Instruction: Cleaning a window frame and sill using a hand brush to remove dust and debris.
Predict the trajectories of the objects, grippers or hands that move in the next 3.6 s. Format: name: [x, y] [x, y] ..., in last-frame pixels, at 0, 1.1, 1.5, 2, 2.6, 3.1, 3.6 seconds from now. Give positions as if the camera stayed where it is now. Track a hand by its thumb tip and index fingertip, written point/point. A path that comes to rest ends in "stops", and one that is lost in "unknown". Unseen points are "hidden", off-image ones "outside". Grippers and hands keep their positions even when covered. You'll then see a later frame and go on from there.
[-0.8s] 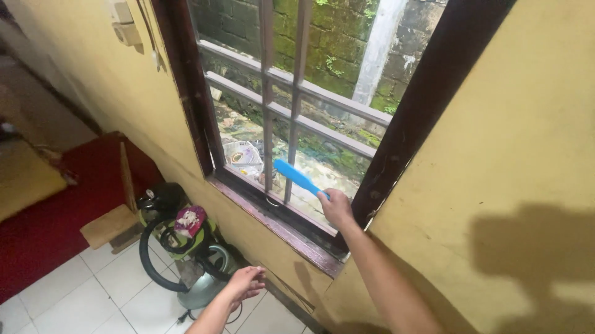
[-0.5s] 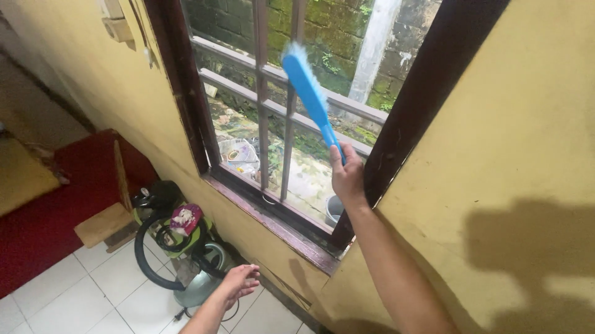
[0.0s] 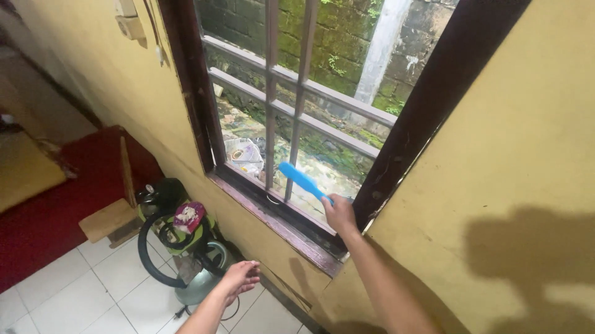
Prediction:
blue hand brush: [304, 183] [316, 134] [304, 180] [308, 201] [306, 255] [289, 252] [256, 260]
left hand: [253, 264]/[260, 266] [255, 258]/[261, 261] [252, 259]/[256, 262] [254, 253]/[260, 255] [240, 272]/[246, 276] [254, 270]/[259, 274] [270, 271]/[275, 282]
right hand: [323, 197]/[324, 206] [333, 173]/[330, 179] [326, 198]/[329, 211] [327, 224]/[326, 225] [318, 275]/[319, 280] [305, 269]/[304, 276] [272, 282]/[268, 286]

